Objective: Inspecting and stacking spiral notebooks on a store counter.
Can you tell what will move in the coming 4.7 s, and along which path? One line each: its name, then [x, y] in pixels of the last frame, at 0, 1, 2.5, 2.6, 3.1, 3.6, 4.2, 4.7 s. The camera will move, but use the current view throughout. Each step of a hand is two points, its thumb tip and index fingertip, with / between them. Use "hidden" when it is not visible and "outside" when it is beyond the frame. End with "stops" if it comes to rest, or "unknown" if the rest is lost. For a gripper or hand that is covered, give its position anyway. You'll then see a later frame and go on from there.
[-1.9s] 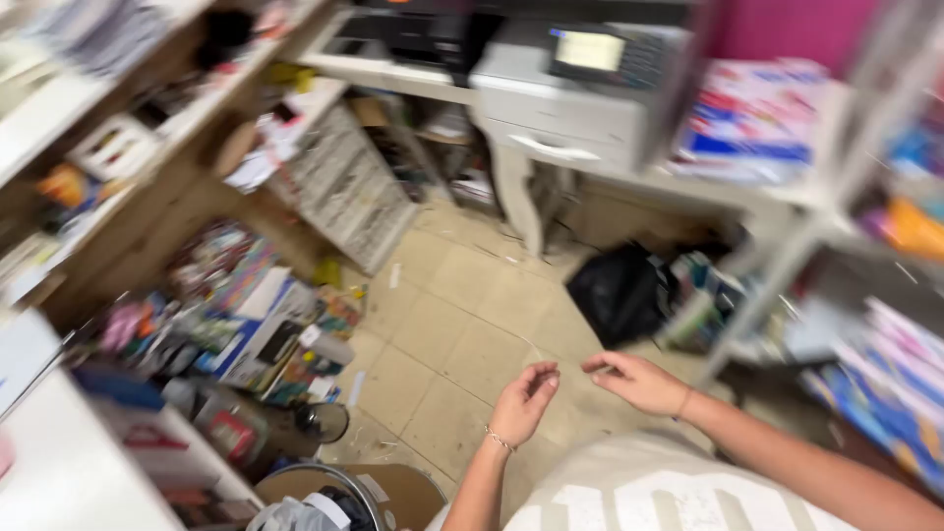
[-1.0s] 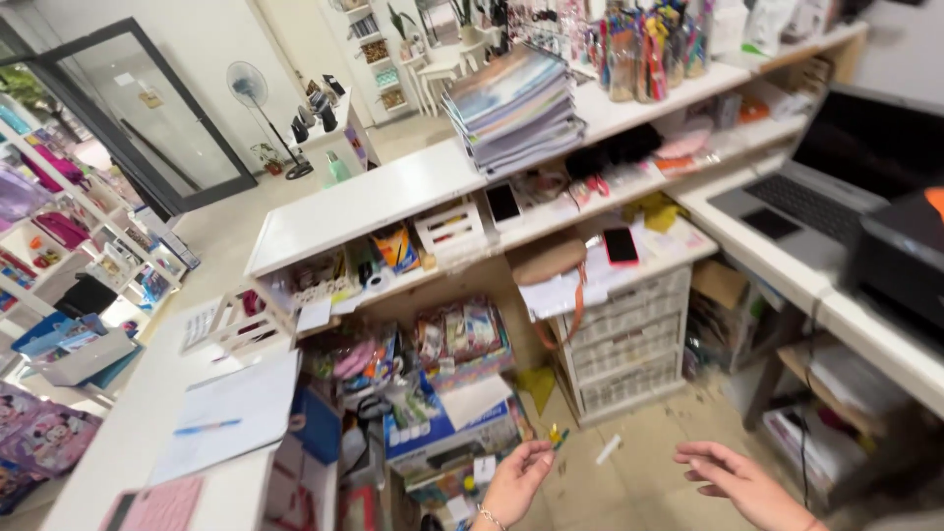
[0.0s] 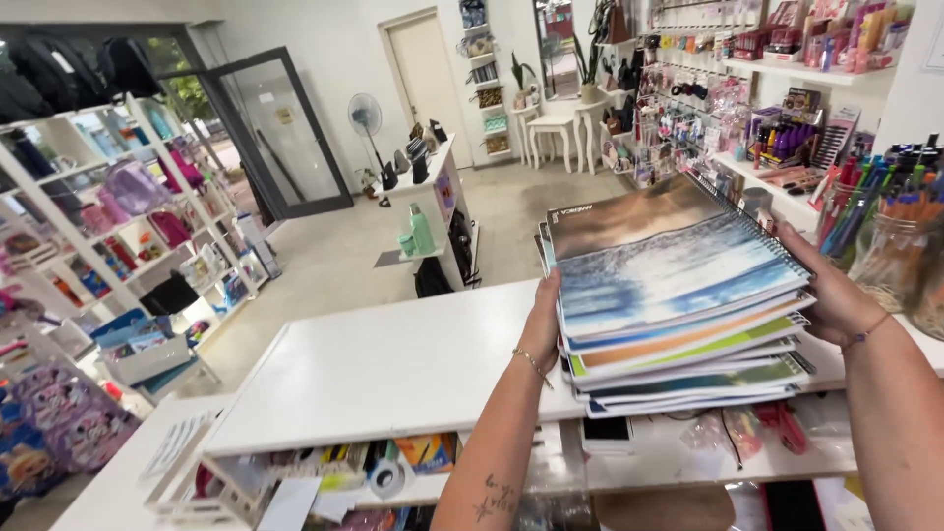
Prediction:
stack of spiral notebooks with beach cover on top: [671, 273] [616, 370] outside outside stops
left hand: [553, 269]/[572, 272] [513, 404]/[514, 377] outside unknown
right hand: [783, 228]/[757, 221] [785, 386]/[728, 335] outside outside outside outside outside [831, 334]/[827, 319]

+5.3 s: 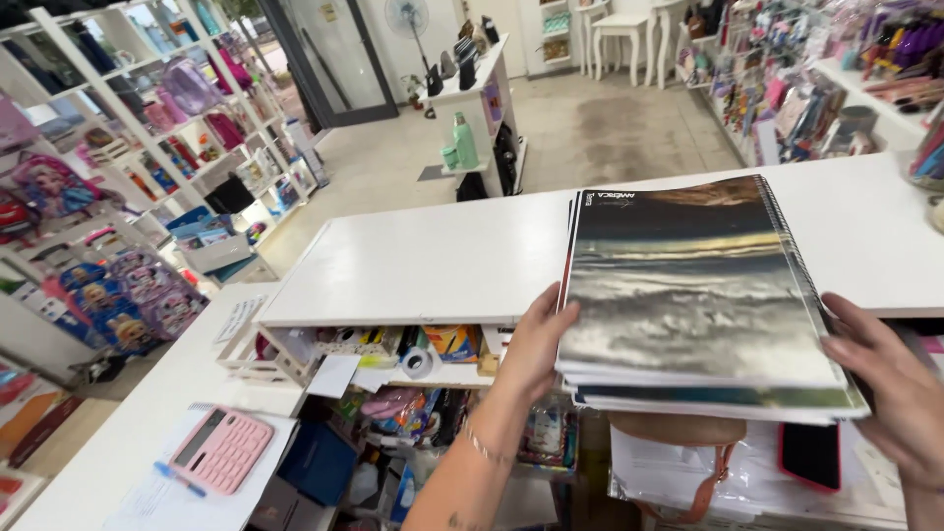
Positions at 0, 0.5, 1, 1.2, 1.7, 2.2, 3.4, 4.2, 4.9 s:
stack of spiral notebooks with dark covers: [693, 307] [612, 359] outside outside outside outside stops
storm-cloud cover spiral notebook: [686, 288] [604, 349] outside outside outside outside stops
left hand: [574, 304]/[560, 286] [555, 375]/[559, 369] outside outside outside outside unknown

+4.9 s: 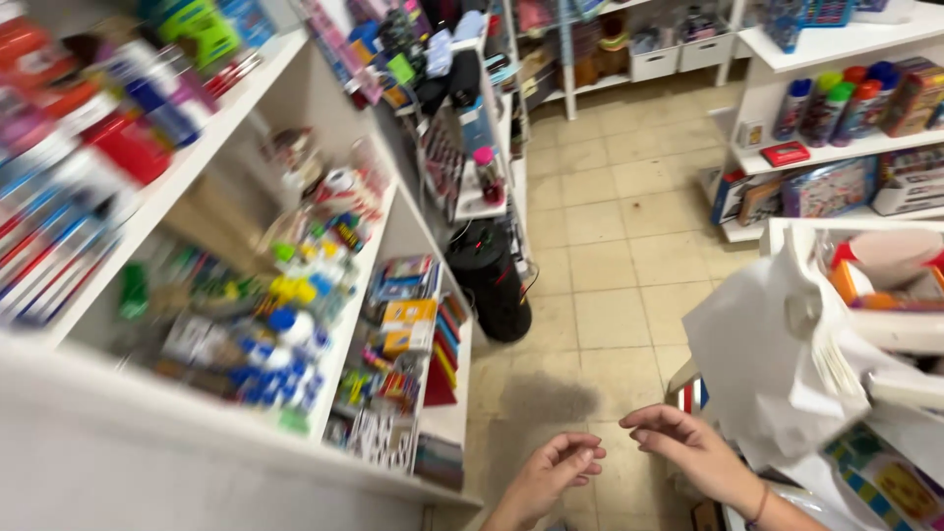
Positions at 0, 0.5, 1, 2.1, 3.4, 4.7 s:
left hand: [589, 451]/[597, 442] [558, 239]/[567, 240] [609, 149]/[617, 152] outside unknown
right hand: [638, 437]/[624, 423] [594, 255]/[591, 250] [644, 148]/[641, 145] outside outside outside

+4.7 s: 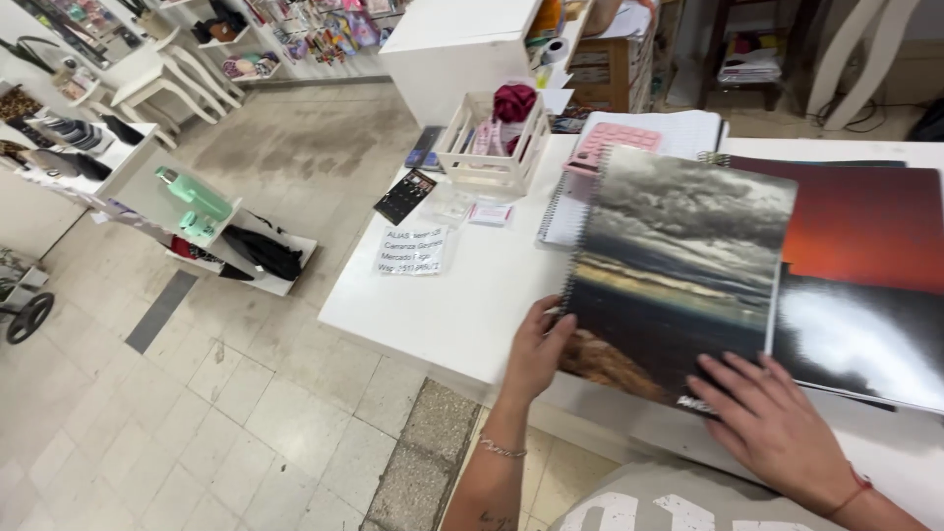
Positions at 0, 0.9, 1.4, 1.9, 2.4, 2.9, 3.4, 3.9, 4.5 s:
storm-cloud cover spiral notebook: [676, 280] [558, 297] [526, 290] stops
red sunset cover spiral notebook: [855, 273] [855, 273] [855, 273] [840, 242] [833, 271] [858, 275] [837, 314] [749, 380] [576, 301]
left hand: [570, 320]/[565, 299] [482, 316]/[457, 302] [746, 380]/[741, 336] [726, 337]/[756, 325] [701, 325]/[695, 301] [757, 302]/[724, 283] [807, 399]/[769, 370] [520, 360]/[565, 345] [553, 401]/[542, 406]
right hand: [708, 423]/[692, 382] [722, 376]/[747, 306] [819, 396]/[841, 341] outside [843, 403]/[856, 357] [843, 420]/[880, 366] [925, 408]/[843, 393] [879, 410]/[850, 386] [642, 277]/[662, 239]

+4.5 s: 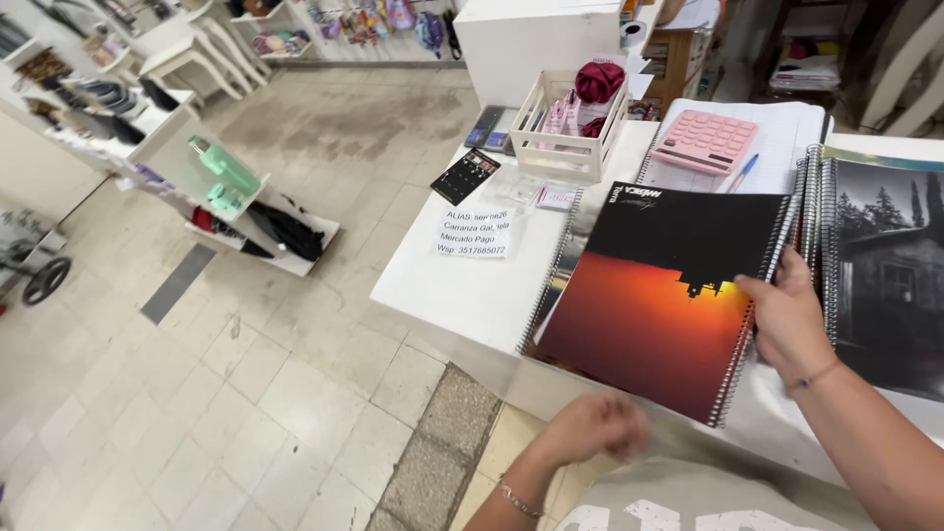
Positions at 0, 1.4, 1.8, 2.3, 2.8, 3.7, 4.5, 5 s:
stack of spiral notebooks with dark covers: [878, 273] [878, 273] [878, 273] [878, 273] [878, 273] [878, 273] [925, 262] outside
red sunset cover spiral notebook: [664, 298] [593, 281] stops
black-and-white cabin cover spiral notebook: [889, 277] [889, 277] [943, 271] outside [943, 249] outside [928, 252] [938, 252]
left hand: [635, 402]/[618, 406] [695, 304]/[696, 279] [898, 376]/[877, 342] [885, 374]/[878, 334] [872, 318]/[876, 296] [884, 348]/[882, 325] [844, 260]/[778, 256] [845, 271]/[827, 246]
right hand: [741, 277]/[766, 238] [758, 378]/[741, 360] outside outside outside outside outside outside

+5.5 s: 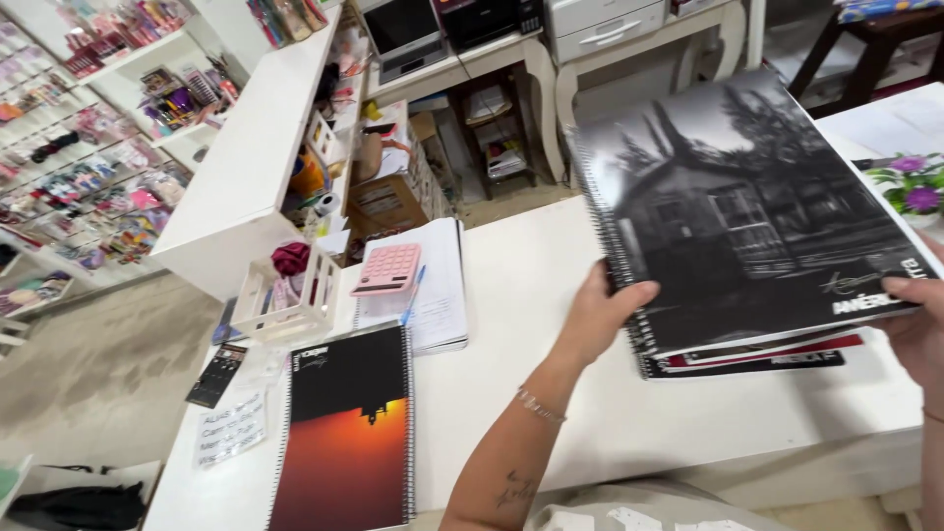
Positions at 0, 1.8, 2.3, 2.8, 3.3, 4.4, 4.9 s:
stack of spiral notebooks with dark covers: [745, 229] [789, 265] stops
black-and-white cabin cover spiral notebook: [745, 214] [769, 248] [771, 247] [761, 243] [725, 253] [539, 348] [529, 340]
green-sky landscape cover spiral notebook: hidden hidden hidden hidden [818, 210] [762, 241] [758, 287]
left hand: [647, 284]/[632, 264] [732, 336]/[665, 289] [732, 335]/[666, 288] [691, 292]/[650, 259] [641, 307]/[617, 279] [586, 368]/[576, 350] [669, 340]/[672, 337]

